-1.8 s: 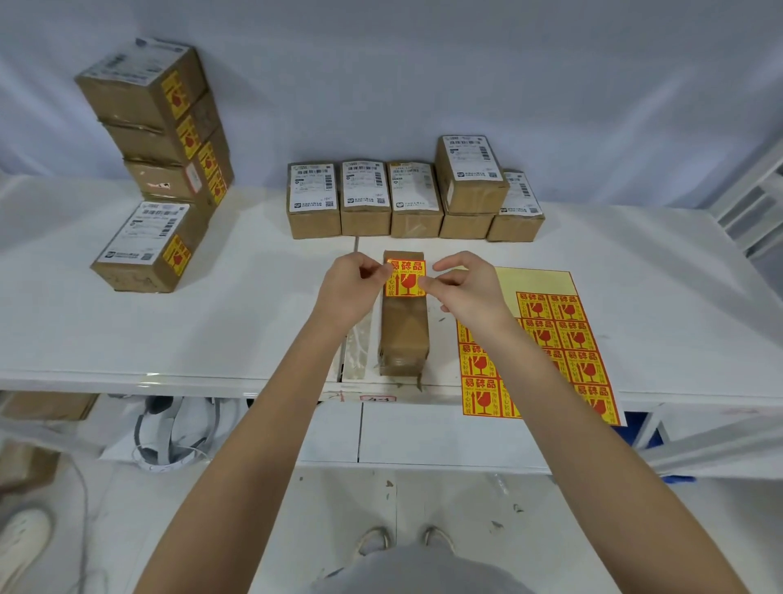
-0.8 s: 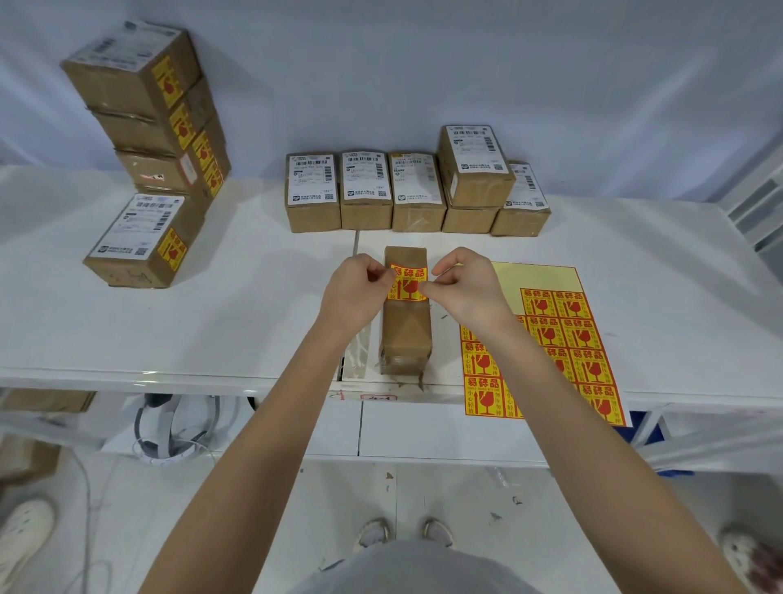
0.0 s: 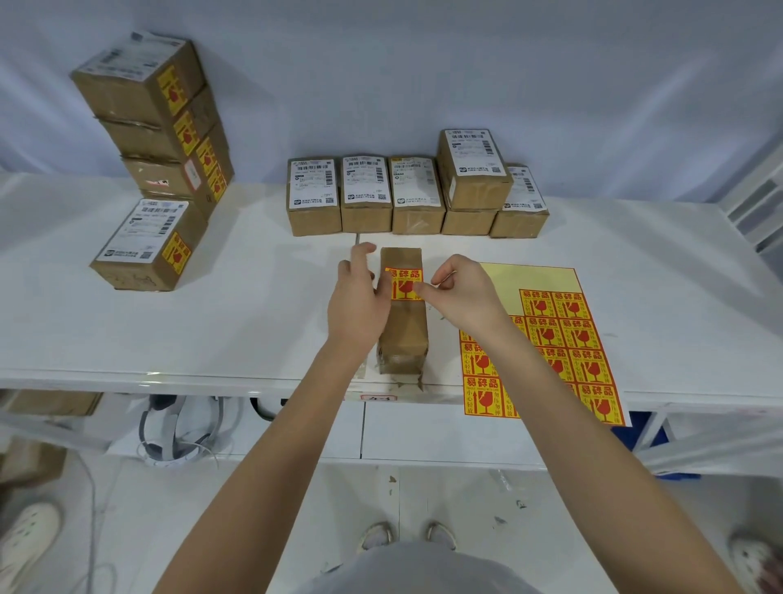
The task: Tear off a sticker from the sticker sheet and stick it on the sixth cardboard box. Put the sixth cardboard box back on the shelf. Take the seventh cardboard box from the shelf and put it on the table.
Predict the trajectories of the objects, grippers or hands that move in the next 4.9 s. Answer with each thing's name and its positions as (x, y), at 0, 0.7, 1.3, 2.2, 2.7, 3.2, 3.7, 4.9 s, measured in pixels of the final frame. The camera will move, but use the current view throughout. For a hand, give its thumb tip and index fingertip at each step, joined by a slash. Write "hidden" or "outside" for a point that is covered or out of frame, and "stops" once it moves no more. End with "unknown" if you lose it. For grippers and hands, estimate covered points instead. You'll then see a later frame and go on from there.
yellow and red fragile sticker: (404, 284) (405, 284) (407, 284) (376, 257) (220, 233) (155, 216) (160, 211) (163, 213)
cardboard box with shipping label: (403, 316) (403, 316) (403, 316) (364, 290) (191, 242) (123, 219) (131, 212) (122, 217)
cardboard box with shipping label: (314, 195) (314, 195) (314, 195) (314, 195) (314, 195) (301, 190) (301, 194) (263, 195)
left hand: (387, 269)/(374, 248) (395, 296)/(384, 259) (401, 294)/(381, 257) (377, 267)/(337, 253) (229, 240)/(163, 211) (157, 226)/(106, 189) (159, 217)/(115, 181) (228, 193)/(221, 188)
right hand: (413, 280)/(432, 282) (391, 293)/(387, 260) (413, 305)/(421, 266) (393, 262)/(383, 279) (315, 230)/(323, 246) (293, 216)/(300, 195) (287, 223)/(303, 207) (242, 203)/(300, 177)

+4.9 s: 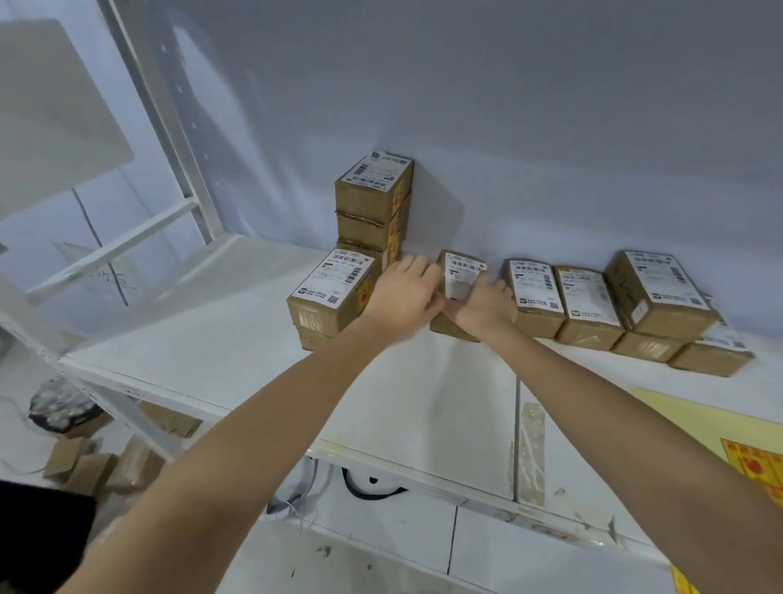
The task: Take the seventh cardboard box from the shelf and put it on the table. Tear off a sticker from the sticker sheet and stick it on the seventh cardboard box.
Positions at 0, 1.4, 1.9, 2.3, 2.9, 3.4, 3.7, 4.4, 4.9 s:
cardboard box with shipping label: (460, 293) (639, 437) (668, 451) (620, 433) (637, 440) (627, 433) (638, 425) stops
yellow sheet of fragile stickers: (728, 465) (728, 465) (728, 465) (728, 465) (728, 465) (728, 465) (728, 465) (728, 558) (717, 557)
left hand: (436, 289)/(429, 283) (689, 426)/(615, 402) (665, 442)/(651, 419) (670, 432)/(579, 388) (630, 462)/(610, 404) (603, 488)/(594, 406) (723, 487)/(703, 444) (762, 511)/(740, 469) (765, 520)/(726, 442)
right hand: (432, 295)/(482, 277) (667, 445)/(672, 405) (689, 460)/(670, 430) (653, 488)/(674, 420) (640, 484)/(649, 423) (645, 494)/(661, 427) (741, 524)/(737, 489) outside/(782, 575) (779, 569)/outside

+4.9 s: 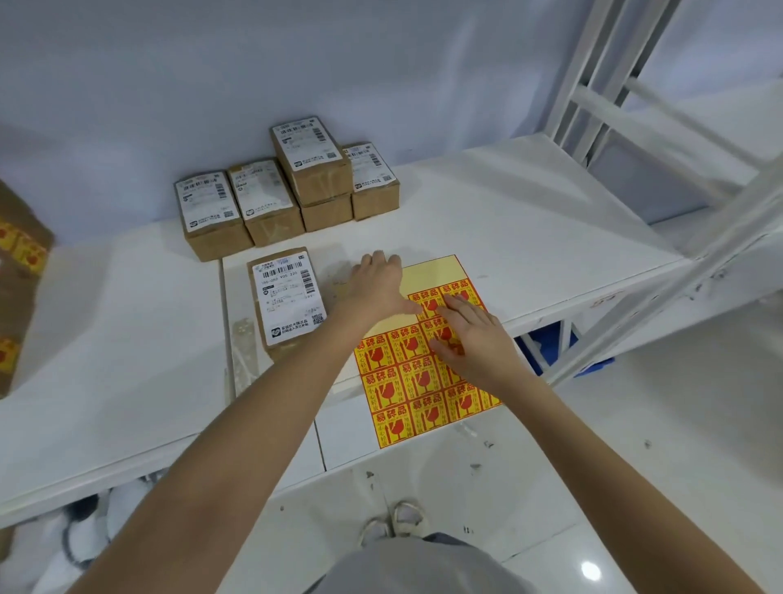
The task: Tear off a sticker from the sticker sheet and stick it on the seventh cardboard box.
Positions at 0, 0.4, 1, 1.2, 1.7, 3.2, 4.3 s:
yellow sheet of fragile stickers: (421, 347) (427, 345) (427, 341) (428, 343) (434, 343) (427, 314) (420, 302)
yellow and red fragile sticker: (427, 303) (427, 303) (429, 298) (426, 299) (426, 298) (452, 273) (402, 267)
left hand: (422, 306)/(395, 263) (427, 307)/(400, 281) (416, 292)/(411, 274) (408, 297)/(410, 279) (409, 295)/(407, 274) (421, 299)/(405, 268) (396, 288)/(383, 293)
right hand: (429, 336)/(436, 299) (429, 335)/(434, 300) (410, 290)/(430, 288) (406, 289)/(426, 293) (414, 291)/(418, 295) (465, 263)/(453, 274) (404, 268)/(397, 280)

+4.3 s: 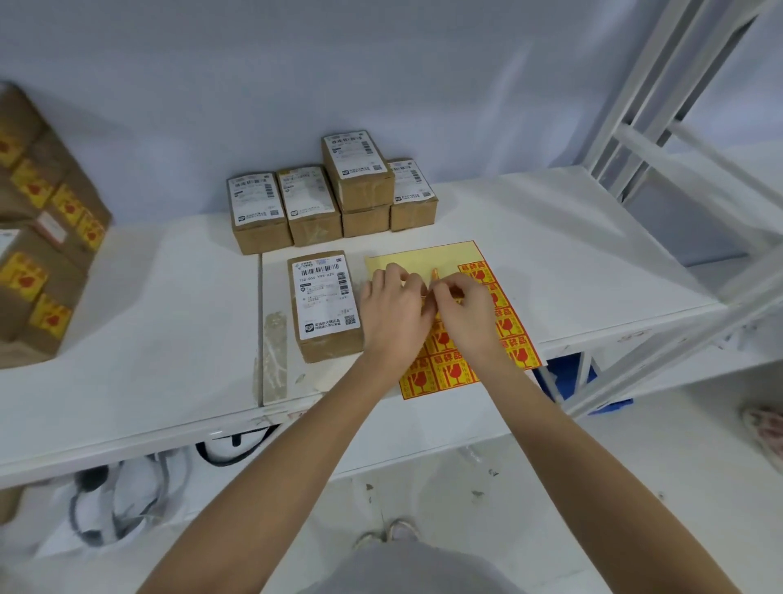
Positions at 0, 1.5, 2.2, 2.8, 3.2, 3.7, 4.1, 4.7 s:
cardboard box with shipping label: (325, 304) (322, 299) (326, 309) (329, 325) stops
yellow and red fragile sticker: (434, 279) (369, 256) (352, 256) (333, 280) (327, 301) stops
left hand: (427, 298)/(413, 302) (334, 311)/(297, 302) (364, 340)/(323, 325) (313, 273)/(316, 280) (306, 285)/(309, 294) (309, 286)/(308, 298) stops
right hand: (436, 281)/(428, 291) (357, 319)/(379, 267) (357, 302)/(361, 265) (351, 274)/(346, 278) (340, 289)/(342, 298) (345, 291)/(344, 296) (341, 293)/(342, 300) (342, 296)/(343, 302)

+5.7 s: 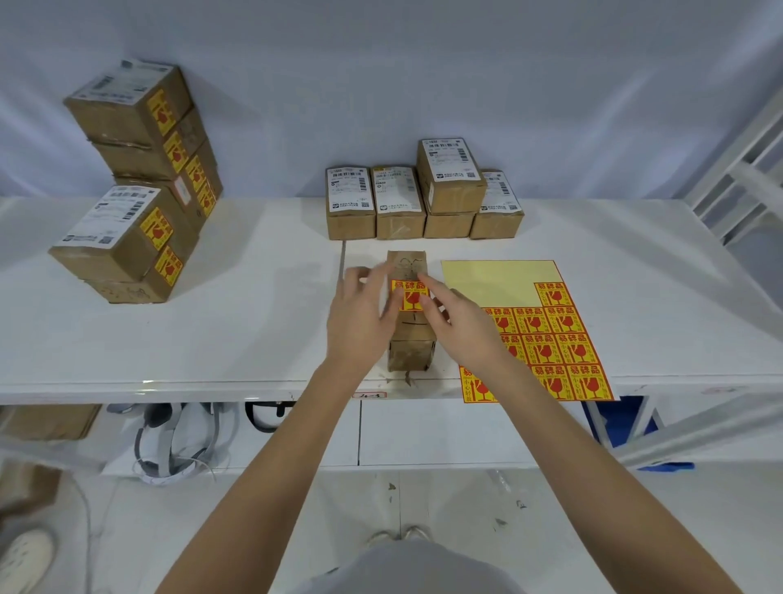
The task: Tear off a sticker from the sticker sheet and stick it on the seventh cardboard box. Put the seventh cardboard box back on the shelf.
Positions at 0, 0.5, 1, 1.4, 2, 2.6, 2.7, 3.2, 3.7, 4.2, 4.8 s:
cardboard box with shipping label: (410, 316) (410, 316) (402, 311) (381, 306) (360, 316) (297, 281) (275, 270) (241, 234) (244, 220) (230, 206) (229, 196)
cardboard box with shipping label: (350, 202) (350, 202) (350, 202) (350, 202) (350, 202) (350, 202) (350, 202) (342, 194) (339, 200) (339, 202) (326, 214)
yellow and red fragile sticker: (410, 295) (404, 295) (400, 293) (357, 298) hidden hidden hidden hidden hidden hidden hidden
left hand: (403, 286)/(389, 263) (405, 310)/(391, 273) (393, 304)/(386, 272) (385, 302)/(371, 286) (368, 312)/(329, 302) (328, 274)/(266, 249) (305, 266)/(241, 238) (267, 232)/(213, 201) (262, 216)/(222, 192) (245, 227)/(241, 197) (246, 220)/(241, 188)
right hand: (419, 293)/(417, 265) (411, 309)/(406, 275) (427, 311)/(428, 288) (403, 322)/(403, 306) (383, 319)/(383, 319) (361, 254)/(359, 259) (349, 237)/(348, 243) (321, 212)/(336, 197) (318, 208)/(347, 189) (312, 216)/(339, 190) (291, 216)/(336, 195)

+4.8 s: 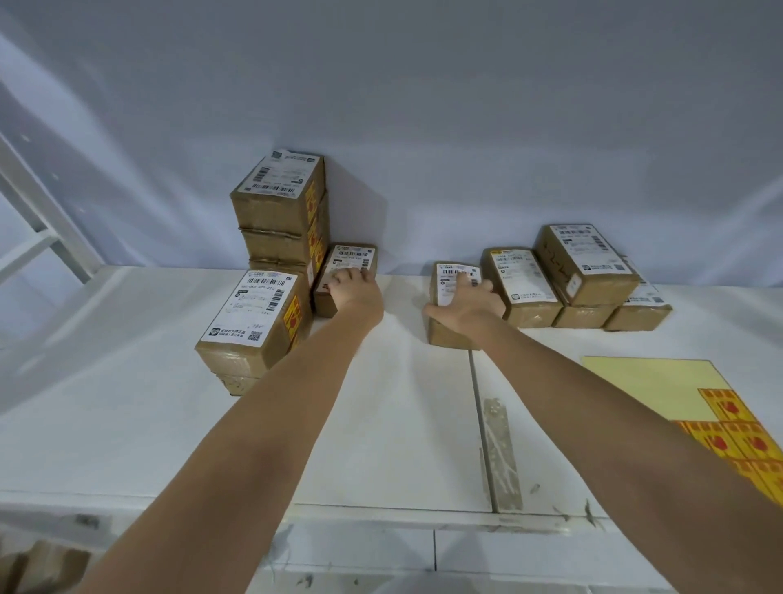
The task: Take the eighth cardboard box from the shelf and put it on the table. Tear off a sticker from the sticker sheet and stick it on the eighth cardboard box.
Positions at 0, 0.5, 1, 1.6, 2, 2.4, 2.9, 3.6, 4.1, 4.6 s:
cardboard box with shipping label: (456, 303) (475, 331) (542, 391) (597, 448) (594, 441) stops
yellow sheet of fragile stickers: (691, 423) (691, 423) (691, 423) (691, 423) (691, 423) (691, 423) (691, 423) (691, 423) (693, 469) (701, 469)
left hand: (366, 303)/(359, 269) (467, 312)/(446, 307) (527, 373)/(515, 361) (593, 453)/(569, 421) (608, 433)/(574, 415) (580, 437)/(554, 398) (589, 438)/(585, 402) (716, 486)/(692, 455) (730, 513)/(698, 481) (756, 415)/(718, 359)
right hand: (421, 304)/(462, 281) (450, 345)/(483, 304) (568, 391)/(579, 373) (616, 452)/(622, 436) (615, 444)/(629, 410) (607, 455)/(608, 413) (643, 455)/(627, 414) (768, 507)/(752, 480) outside outside

